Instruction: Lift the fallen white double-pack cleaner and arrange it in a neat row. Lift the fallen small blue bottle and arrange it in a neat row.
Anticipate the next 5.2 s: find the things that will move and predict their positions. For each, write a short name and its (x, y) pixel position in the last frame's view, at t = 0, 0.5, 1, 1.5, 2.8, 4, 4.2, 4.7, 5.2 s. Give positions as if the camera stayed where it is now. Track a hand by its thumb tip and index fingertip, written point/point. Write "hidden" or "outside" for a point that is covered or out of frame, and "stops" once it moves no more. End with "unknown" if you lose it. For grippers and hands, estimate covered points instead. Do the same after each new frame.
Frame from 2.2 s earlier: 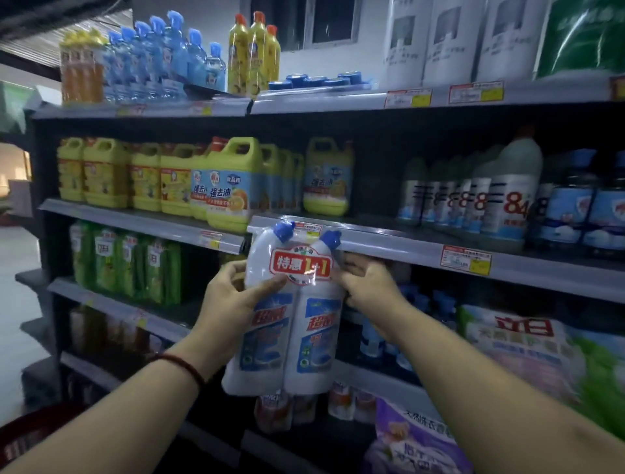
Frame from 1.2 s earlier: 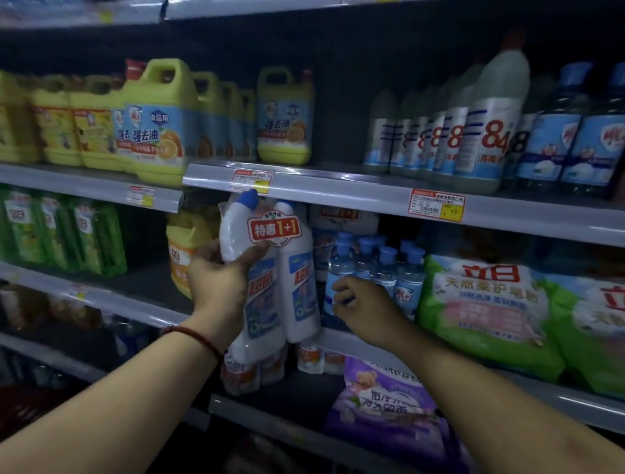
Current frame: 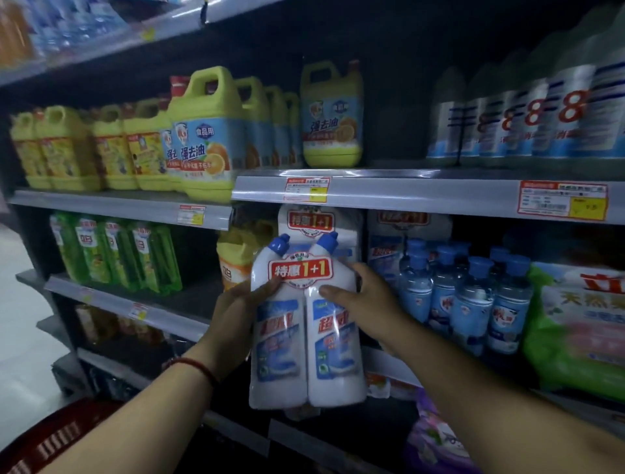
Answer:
white double-pack cleaner: (306, 324) (325, 258) (317, 263) (314, 259) stops
small blue bottle: (417, 290) (417, 290) (417, 290) (417, 290) (420, 301) (412, 298) (416, 302) (421, 303) (382, 217)
small blue bottle: (474, 307) (474, 307) (474, 307) (474, 307) (475, 315) (469, 311) (469, 312) (465, 313) (492, 246)
left hand: (281, 282)/(286, 282) (296, 228)/(303, 220) (308, 311)/(299, 283) (304, 312)/(294, 292) (438, 330)/(403, 296) (418, 334)/(399, 309) (432, 334)/(406, 313) (431, 336)/(419, 309) (402, 265)/(393, 236)
right hand: (321, 289)/(333, 268) (338, 242)/(359, 223) (328, 317)/(346, 297) (328, 315)/(343, 303) (476, 339)/(498, 338) (459, 345)/(470, 320) (449, 344)/(473, 320) (453, 352)/(468, 322) (453, 293)/(470, 245)

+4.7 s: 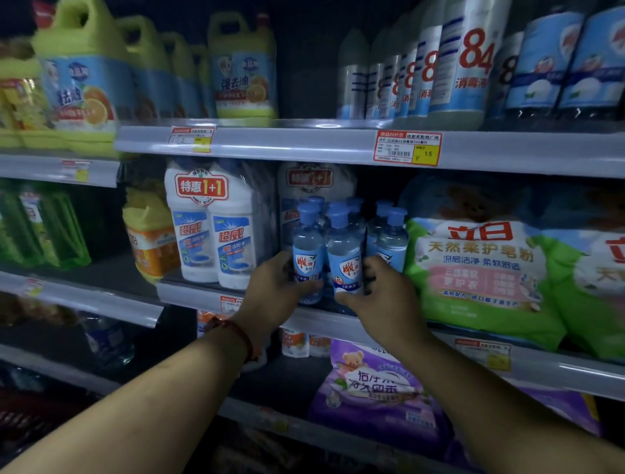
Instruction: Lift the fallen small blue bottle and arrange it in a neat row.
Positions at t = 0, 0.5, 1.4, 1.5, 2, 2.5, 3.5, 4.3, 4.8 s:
small blue bottle: (308, 254) (228, 159) (221, 70) (219, 82) (225, 90) (225, 91) (223, 88) (216, 81) (216, 81)
small blue bottle: (343, 260) (313, 183) (249, 74) (248, 85) (249, 90) (249, 90) (247, 87) (241, 80) (241, 80)
left hand: (320, 285)/(311, 262) (245, 199)/(243, 173) (224, 92)/(224, 86) (227, 106)/(225, 100) (226, 123)/(227, 111) (227, 123)/(224, 109) (231, 124)/(215, 121) (441, 55)/(404, 31) (559, 72)/(527, 81)
right hand: (335, 297)/(351, 270) (288, 222)/(310, 180) (229, 102)/(244, 88) (229, 114)/(242, 99) (232, 126)/(250, 113) (233, 123)/(248, 110) (238, 127)/(254, 113) (491, 33)/outside outside

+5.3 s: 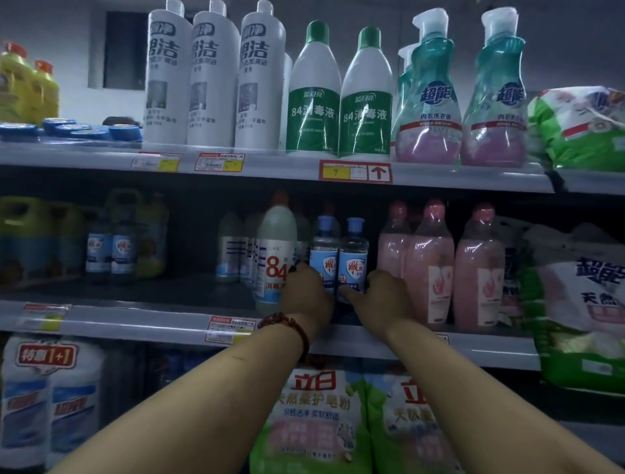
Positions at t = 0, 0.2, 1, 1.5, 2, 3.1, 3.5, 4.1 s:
small blue bottle: (324, 259) (324, 260) (128, 248) (108, 231) (140, 248) (151, 248) (155, 248) (159, 250)
small blue bottle: (353, 262) (353, 262) (204, 263) (154, 244) (170, 249) stops
left hand: (329, 293)/(313, 276) (332, 292)/(315, 276) (151, 290)/(142, 270) (120, 262)/(122, 252) (147, 274)/(145, 262) (150, 274)/(136, 269) (148, 280)/(131, 270) (150, 281)/(140, 274)
right hand: (341, 288)/(353, 282) (340, 292)/(353, 280) (182, 295)/(206, 285) (140, 267)/(162, 259) (154, 270)/(177, 259) (152, 274)/(178, 260) (155, 275)/(181, 261) (158, 275)/(181, 262)

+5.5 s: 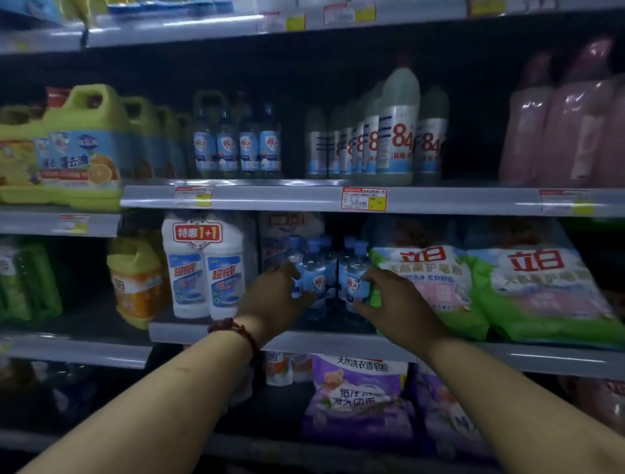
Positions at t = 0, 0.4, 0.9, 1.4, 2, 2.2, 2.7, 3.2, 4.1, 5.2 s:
small blue bottle: (313, 280) (314, 276) (315, 279) (292, 263) (175, 138) (167, 114) (200, 143) stops
small blue bottle: (358, 281) (357, 281) (351, 281) (326, 271) (259, 141) (235, 125) (226, 143) stops
left hand: (316, 293)/(298, 276) (332, 297)/(304, 291) (328, 295)/(312, 291) (304, 288)/(293, 274) (198, 162)/(188, 164) (184, 134)/(176, 138) (209, 160)/(201, 158) (210, 168)/(197, 167) stops
right hand: (351, 302)/(360, 276) (352, 296)/(370, 286) (341, 293)/(354, 282) (319, 288)/(328, 271) (244, 157)/(258, 155) (214, 133)/(237, 134) (215, 152)/(225, 146) (216, 170)/(230, 161) (230, 169)/(239, 167) (246, 159)/(261, 159)

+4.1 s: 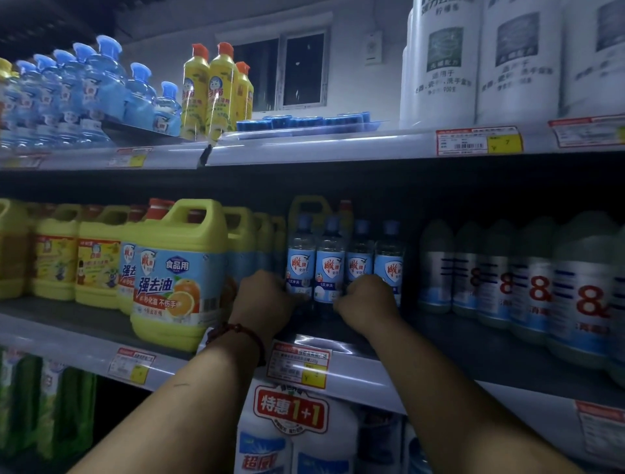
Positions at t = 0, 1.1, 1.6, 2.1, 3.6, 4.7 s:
small blue bottle: outside outside outside outside (407, 462) (406, 470)
left hand: (307, 296)/(294, 295) (309, 296)/(295, 296) (344, 317)/(320, 282) outside outside outside
right hand: (335, 301)/(345, 296) (356, 289)/(371, 285) (402, 308)/(404, 293) outside outside outside

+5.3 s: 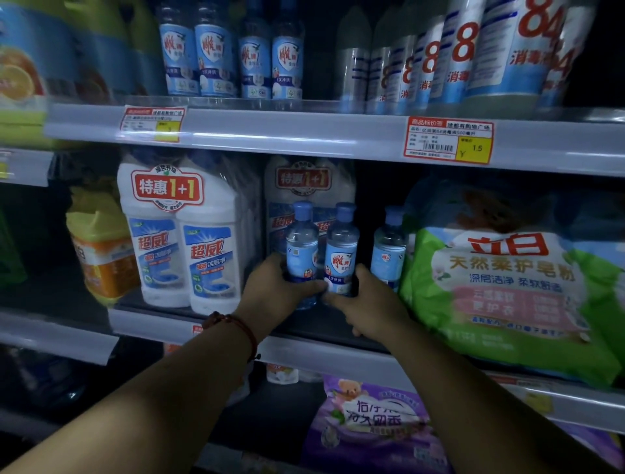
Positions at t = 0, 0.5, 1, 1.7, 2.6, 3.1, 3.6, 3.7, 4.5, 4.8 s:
small blue bottle: (302, 254) (305, 254) (300, 248) (98, 28) (244, 41) (247, 51) (249, 51) (248, 52) (248, 48) (243, 34)
small blue bottle: (341, 255) (341, 255) (361, 265) (310, 81) (285, 50) stops
left hand: (327, 288)/(304, 268) (317, 290)/(304, 273) (309, 291)/(296, 262) (179, 124)/(170, 101) (260, 86)/(242, 63) (259, 92)/(237, 97) (250, 94)/(237, 97) (251, 96)/(237, 98) (252, 82)/(233, 90) (247, 58)/(237, 82)
right hand: (321, 292)/(338, 277) (323, 294)/(335, 277) (341, 311)/(348, 279) (256, 149)/(282, 139) (268, 92)/(287, 72) (273, 101)/(297, 88) (272, 98)/(295, 90) (270, 98)/(294, 91) (270, 100)/(293, 90) (268, 94)/(294, 91)

